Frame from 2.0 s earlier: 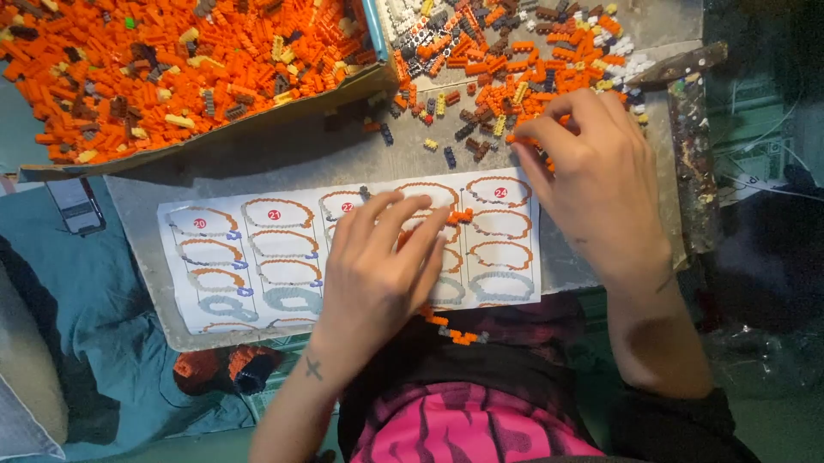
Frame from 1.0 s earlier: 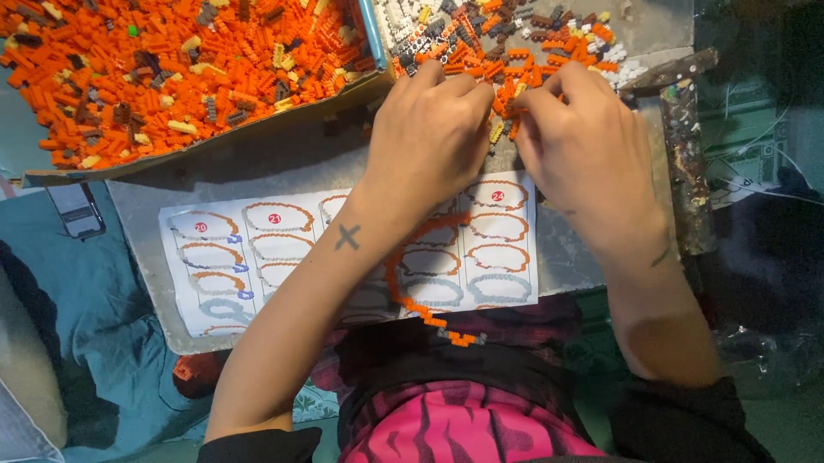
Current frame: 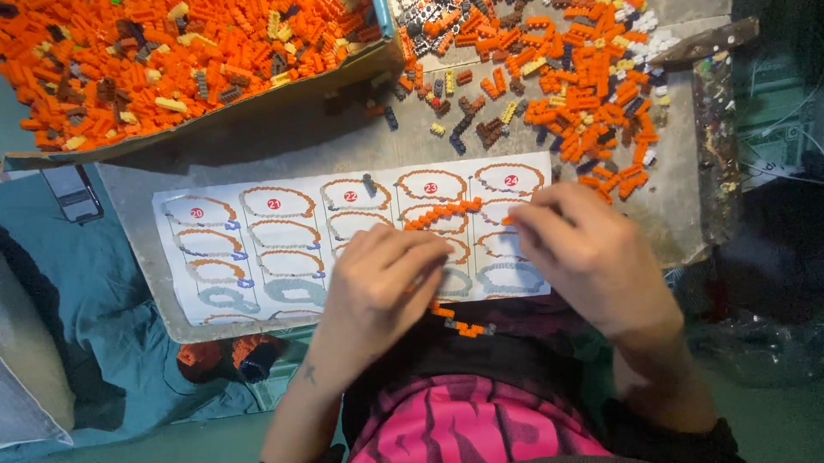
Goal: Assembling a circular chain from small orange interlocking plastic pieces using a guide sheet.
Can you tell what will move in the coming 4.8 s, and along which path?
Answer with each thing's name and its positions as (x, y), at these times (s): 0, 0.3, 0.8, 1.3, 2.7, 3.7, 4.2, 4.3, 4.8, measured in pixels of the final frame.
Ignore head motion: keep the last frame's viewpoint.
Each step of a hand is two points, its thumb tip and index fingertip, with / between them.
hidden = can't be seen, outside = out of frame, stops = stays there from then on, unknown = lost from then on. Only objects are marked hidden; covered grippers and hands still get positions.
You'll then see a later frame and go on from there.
small orange brick: hidden hidden (491, 246) (479, 247) (467, 245) (477, 244) stops
small orange brick: (509, 220) (506, 218) (510, 214) (510, 214) (510, 214) (504, 222) (484, 246) stops
left hand: (447, 269)/(448, 248) (462, 260)/(462, 254) (460, 255)/(458, 252) (454, 253)/(459, 250) (452, 251)/(456, 250) (460, 250)/(458, 245) (464, 256)/(468, 246) stops
right hand: (521, 227)/(519, 213) (516, 226)/(512, 208) (500, 257)/(495, 245) (486, 249)/(480, 256) (476, 243)/(475, 252) (505, 238)/(503, 226) (496, 255)/(491, 246) stops

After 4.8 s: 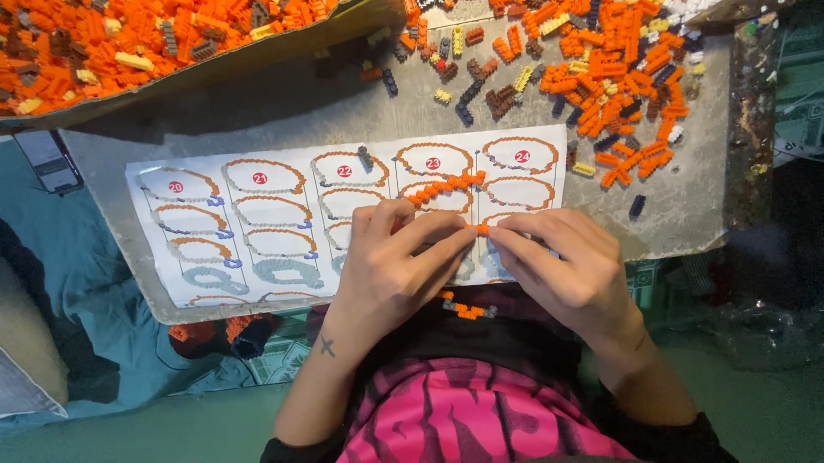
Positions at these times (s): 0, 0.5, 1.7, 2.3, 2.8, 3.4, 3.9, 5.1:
curved orange brick chain: (416, 198) (416, 198) (415, 198) (408, 199) (409, 203) (422, 202) (401, 245) (411, 225)
small orange brick: (489, 231) (488, 231) (485, 180) (482, 178) (481, 180) (484, 183) hidden hidden
left hand: (466, 242)/(473, 230) (467, 243)/(471, 231) (462, 212)/(471, 181) (460, 213)/(470, 179) (460, 215)/(474, 185) (461, 200)/(474, 179) (472, 95)/(503, 35) outside/(479, 11)
right hand: (499, 238)/(494, 231) (486, 240)/(495, 232) (496, 183)/(497, 178) (499, 181)/(496, 177) (498, 182)/(494, 190) (498, 189)/(488, 184) (490, 191)/(490, 184) (493, 194)/(494, 184)

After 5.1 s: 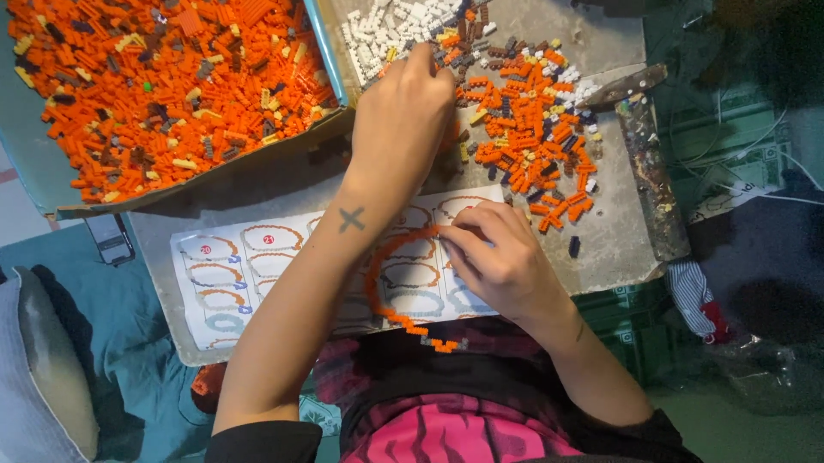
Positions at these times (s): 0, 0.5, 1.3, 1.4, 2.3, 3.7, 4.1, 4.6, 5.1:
curved orange brick chain: (377, 262) (431, 231) (380, 253) (382, 253) (359, 252) stops
left hand: (418, 94)/(425, 108) (469, 232)/(474, 217) (465, 266)/(472, 248) (463, 270)/(473, 243) (441, 281)/(438, 242) (439, 283)/(436, 245) stops
right hand: (446, 237)/(444, 228) (485, 254)/(495, 242) (483, 247)/(476, 252) (486, 246)/(479, 251) (461, 255)/(459, 257) (462, 250)/(456, 263) (462, 255)/(472, 251) (434, 152)/(439, 142) (453, 155)/(448, 154)

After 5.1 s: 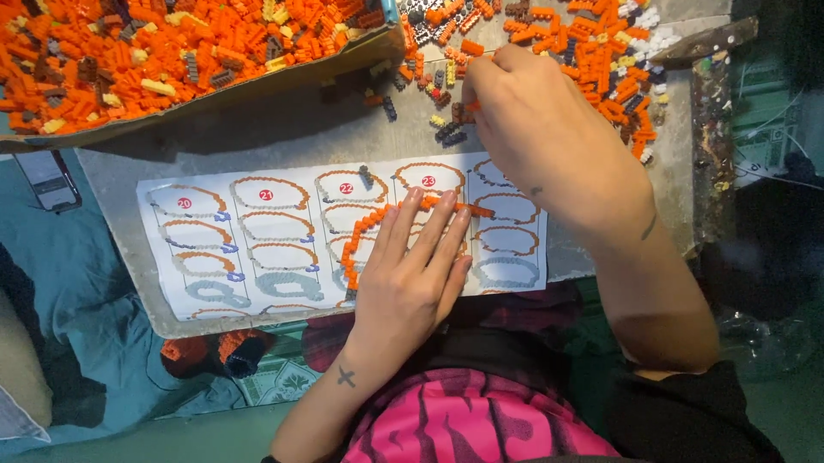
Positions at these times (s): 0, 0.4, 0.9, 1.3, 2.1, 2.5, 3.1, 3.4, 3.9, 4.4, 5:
curved orange brick chain: (376, 216) (375, 215) (370, 209) (370, 207) (371, 204) (370, 205) (370, 204) (369, 203) (371, 198) stops
small orange brick: hidden (501, 114) (517, 198) (517, 196) (517, 196) (517, 196) (517, 196) (517, 196) (517, 196) (504, 199) (491, 239)
small orange brick: hidden hidden hidden (504, 236) (478, 218) (477, 218) (475, 213) (475, 216) (480, 221) (474, 212) (476, 214)
left hand: (465, 254)/(467, 213) (466, 251)/(466, 211) (455, 245)/(458, 205) (456, 245)/(460, 205) (452, 244)/(459, 209) (452, 244)/(459, 209) (452, 244)/(458, 210) (453, 245)/(458, 208) (447, 241)/(456, 207) (444, 239)/(452, 198) (460, 249)/(474, 211)
right hand: (501, 106)/(494, 104) (501, 115)/(497, 112) (524, 209)/(532, 199) (501, 251)/(507, 237) (482, 233)/(483, 224) (482, 233)/(483, 223) (483, 219)/(480, 221) (481, 225)/(482, 219) (535, 186)/(540, 179) (517, 201)/(505, 185) (504, 250)/(501, 234)

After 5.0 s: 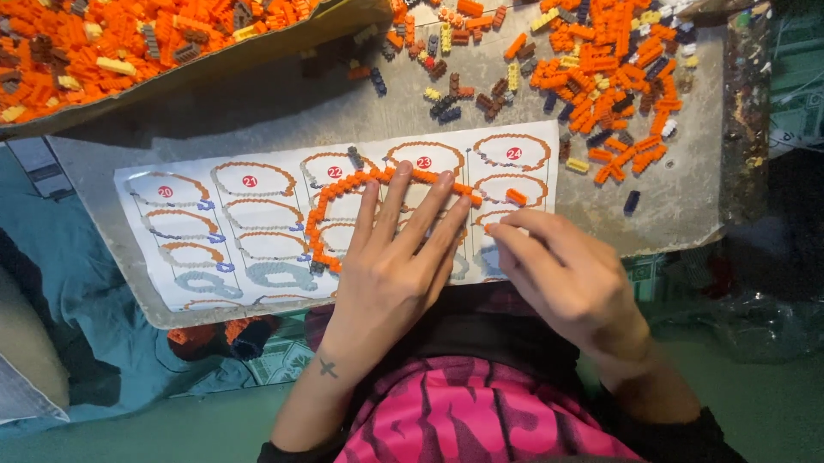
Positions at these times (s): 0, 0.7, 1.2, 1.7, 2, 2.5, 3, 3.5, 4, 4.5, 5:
curved orange brick chain: (362, 179) (361, 178) (360, 177) (359, 179) (363, 178) (363, 176) (364, 177) (365, 176) (364, 177) (367, 176) (385, 177)
small orange brick: (489, 229) (476, 209) (476, 205) (476, 204) (482, 210) (482, 209) (482, 209) hidden hidden hidden hidden
small orange brick: (516, 197) (516, 197) (516, 197) (516, 197) (516, 197) (516, 197) (509, 198) (500, 211) (488, 218) (488, 218) (496, 220)
right hand: (504, 240)/(500, 223) (485, 220)/(483, 211) (486, 213)/(483, 208) (486, 215)/(479, 209) (532, 193)/(537, 173) (547, 177)/(553, 164) (513, 204)/(514, 190) (505, 214)/(510, 207) (496, 231)/(495, 221) (497, 223)/(497, 219) (504, 219)/(503, 224)

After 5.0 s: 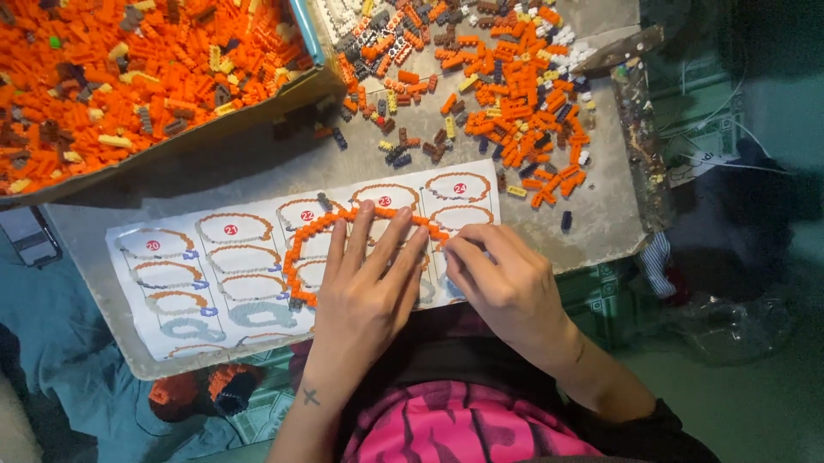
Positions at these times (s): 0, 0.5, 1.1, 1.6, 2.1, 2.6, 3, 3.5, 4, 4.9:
small orange brick: hidden hidden hidden hidden (541, 124) hidden hidden hidden (451, 243) (448, 243)
right hand: (454, 242)/(453, 246) (451, 249)/(450, 245) (523, 136)/(528, 124) (537, 145)/(538, 144) (553, 136)/(539, 123) (501, 226)/(494, 221) (475, 251)/(470, 242) (470, 241)/(472, 234) (454, 258)/(453, 252) (452, 247)/(449, 247)

